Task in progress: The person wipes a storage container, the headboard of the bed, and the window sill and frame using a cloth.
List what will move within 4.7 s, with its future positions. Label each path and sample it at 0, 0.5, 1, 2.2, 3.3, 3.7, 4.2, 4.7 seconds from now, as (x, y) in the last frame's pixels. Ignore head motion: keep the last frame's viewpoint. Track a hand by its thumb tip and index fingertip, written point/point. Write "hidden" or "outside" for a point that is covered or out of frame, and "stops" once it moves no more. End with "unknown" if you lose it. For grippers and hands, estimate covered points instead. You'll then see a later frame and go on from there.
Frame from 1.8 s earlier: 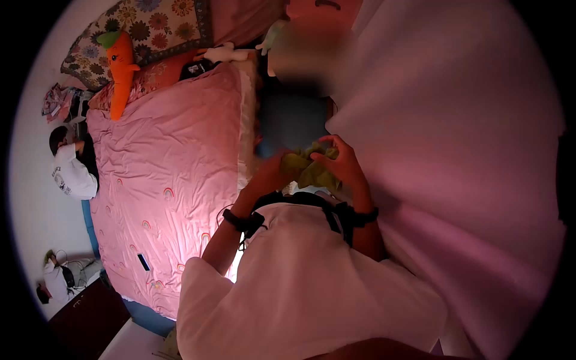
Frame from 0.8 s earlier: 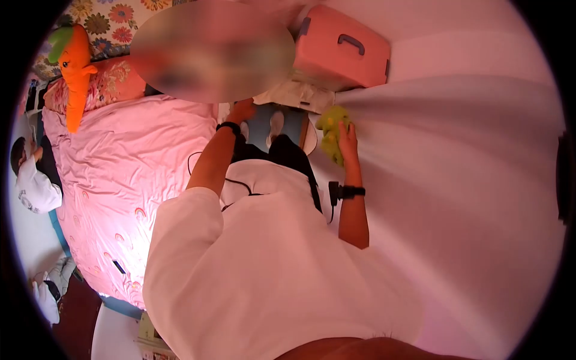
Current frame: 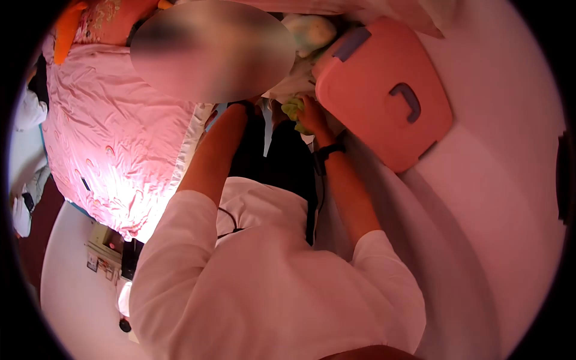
green cleaning cloth: (294, 112) (288, 99) (288, 102) (303, 149) (416, 166) (442, 182) (396, 107) (407, 104)
small lavender plush cushion: hidden hidden hidden (252, 129) (296, 183) (388, 118) (345, 98) (350, 96)
left hand: (279, 64)/(274, 53) (290, 54)/(283, 44) (278, 50)/(275, 44) (213, 137)/(250, 115) (308, 216)/(313, 131) (368, 124)/(399, 100) (345, 101)/(354, 78) (350, 109)/(354, 78)
right hand: (297, 105)/(301, 85) (296, 92)/(298, 69) (294, 91)/(296, 68) (295, 133)/(299, 118) (419, 171)/(442, 160) (432, 184)/(465, 180) (366, 126)/(380, 99) (365, 127)/(374, 108)

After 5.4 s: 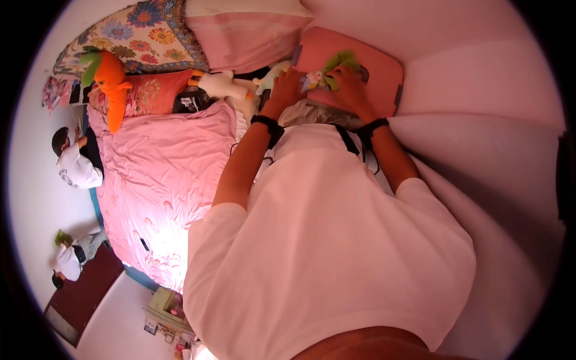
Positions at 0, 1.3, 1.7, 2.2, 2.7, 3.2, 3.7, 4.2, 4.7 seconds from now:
green cleaning cloth: (340, 67) (312, 73) (319, 85) (325, 86) (304, 66) (268, 90) (206, 140) (213, 164) (265, 146)
small lavender plush cushion: (313, 81) (307, 95) (308, 96) (312, 94) (281, 65) (242, 99) (203, 150) (189, 159) (234, 122)
left hand: (305, 92)/(305, 70) (300, 98)/(296, 85) (305, 101)/(301, 92) (298, 96)/(299, 92) (261, 60)/(277, 54) (204, 106)/(232, 63) (171, 160)/(195, 119) (166, 164)/(174, 142) (243, 152)/(200, 108)
right hand: (325, 88)/(327, 73) (321, 88)/(317, 68) (318, 88)/(314, 68) (326, 89)/(317, 75) (294, 81)/(299, 53) (255, 97)/(254, 76) (210, 151)/(199, 135) (205, 166)/(202, 148) (245, 130)/(242, 111)

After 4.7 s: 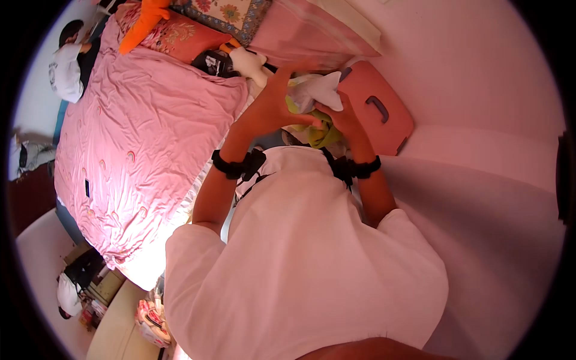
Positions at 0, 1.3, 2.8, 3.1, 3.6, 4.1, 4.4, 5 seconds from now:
green cleaning cloth: (317, 129) (325, 118) (321, 90) (317, 105) (300, 104) (288, 96) (276, 99) (290, 109)
small lavender plush cushion: (315, 92) (314, 77) (290, 85) (295, 93) (278, 100) (258, 97) (253, 104) (276, 116)
left hand: (318, 119)/(313, 58) (278, 58)/(313, 52) (270, 70)/(286, 69) (286, 75)/(298, 77) (269, 82)/(276, 80) (236, 79)/(253, 69) (231, 87)/(252, 82) (254, 95)/(269, 95)
right hand: (311, 105)/(311, 89) (319, 88)/(324, 71) (309, 116)/(308, 99) (311, 106)/(318, 84) (300, 110)/(297, 91) (284, 101)/(284, 81) (286, 111)/(275, 96) (288, 107)/(277, 91)

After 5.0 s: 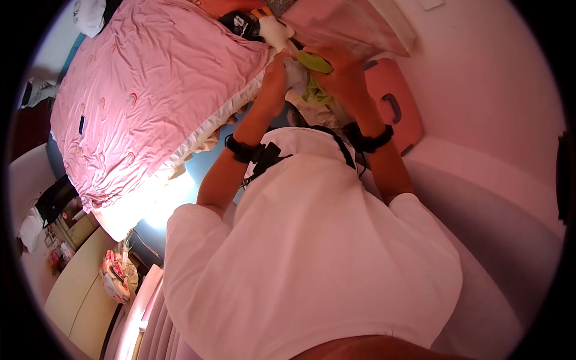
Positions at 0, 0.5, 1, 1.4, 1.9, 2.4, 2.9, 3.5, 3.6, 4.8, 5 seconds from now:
green cleaning cloth: (314, 70) (297, 77) (286, 72) (303, 58) (301, 62) (313, 62) (322, 73) (320, 62) (322, 63) (335, 45) (333, 63)
small lavender plush cushion: (296, 76) (273, 65) (284, 55) (284, 56) (278, 62) (278, 64) (294, 62) (296, 61) (295, 61) (300, 47) (304, 38)
left hand: (280, 48)/(294, 54) (254, 43)/(276, 45) (263, 40)/(279, 46) (277, 31)/(289, 34) (284, 52)/(287, 41) (271, 49)/(292, 39) (289, 40)/(294, 46) (289, 32)/(298, 39) (290, 33)/(298, 40) (277, 21)/(297, 12) (275, 20)/(290, 5)
right hand: (312, 68)/(307, 48) (293, 79)/(292, 65) (292, 79)/(288, 60) (301, 70)/(301, 49) (300, 67)/(299, 47) (313, 69)/(320, 49) (322, 77)/(322, 55) (317, 74)/(314, 57) (318, 75)/(315, 58) (337, 44)/(345, 27) (339, 43)/(345, 29)

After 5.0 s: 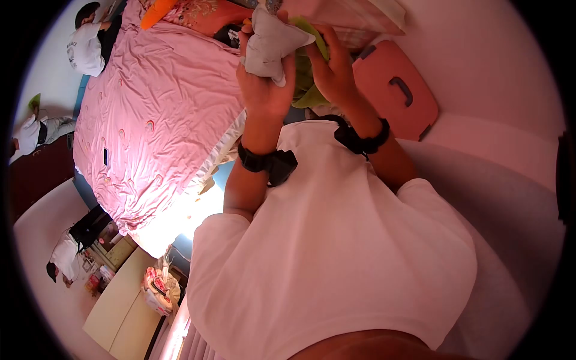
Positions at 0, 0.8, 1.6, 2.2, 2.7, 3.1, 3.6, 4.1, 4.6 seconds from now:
green cleaning cloth: (308, 63) (272, 81) (250, 113) (253, 117) (250, 105) (265, 121) (287, 112) (293, 111) (291, 128)
small lavender plush cushion: (272, 47) (251, 76) (236, 102) (229, 103) (239, 96) (247, 94) (261, 100) (272, 102) (268, 98)
left hand: (241, 38)/(248, 21) (237, 62)/(238, 44) (230, 77)/(234, 64) (218, 93)/(222, 71) (245, 99)/(230, 87) (249, 92)/(243, 79) (250, 98)/(251, 78) (248, 84)/(269, 77) (250, 85)/(259, 74)
right hand: (308, 42)/(309, 26) (270, 97)/(260, 81) (247, 108)/(244, 96) (248, 105)/(254, 97) (245, 104)/(240, 86) (251, 122)/(250, 108) (278, 101)/(282, 89) (290, 96)/(294, 83) (287, 104)/(289, 91)

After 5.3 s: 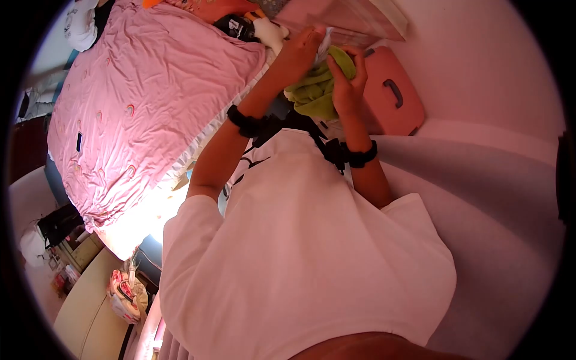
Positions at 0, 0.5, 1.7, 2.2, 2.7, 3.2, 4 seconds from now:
green cleaning cloth: (320, 86) (317, 85) (302, 76) (298, 72) (289, 62) (301, 55) (290, 53)
small lavender plush cushion: (322, 47) (323, 47) (287, 62) (270, 41) (270, 35) (272, 39) (261, 53)
left hand: (317, 27)/(318, 37) (312, 35)/(321, 49) (283, 36)/(293, 41) (250, 21)/(273, 24) (245, 20)/(263, 20) (247, 18)/(268, 21) (255, 32)/(269, 36)
right hand: (322, 62)/(331, 52) (315, 71)/(320, 53) (295, 70)/(298, 46) (289, 70)/(287, 50) (278, 56)/(281, 38) (295, 46)/(302, 28) (290, 73)/(288, 54)

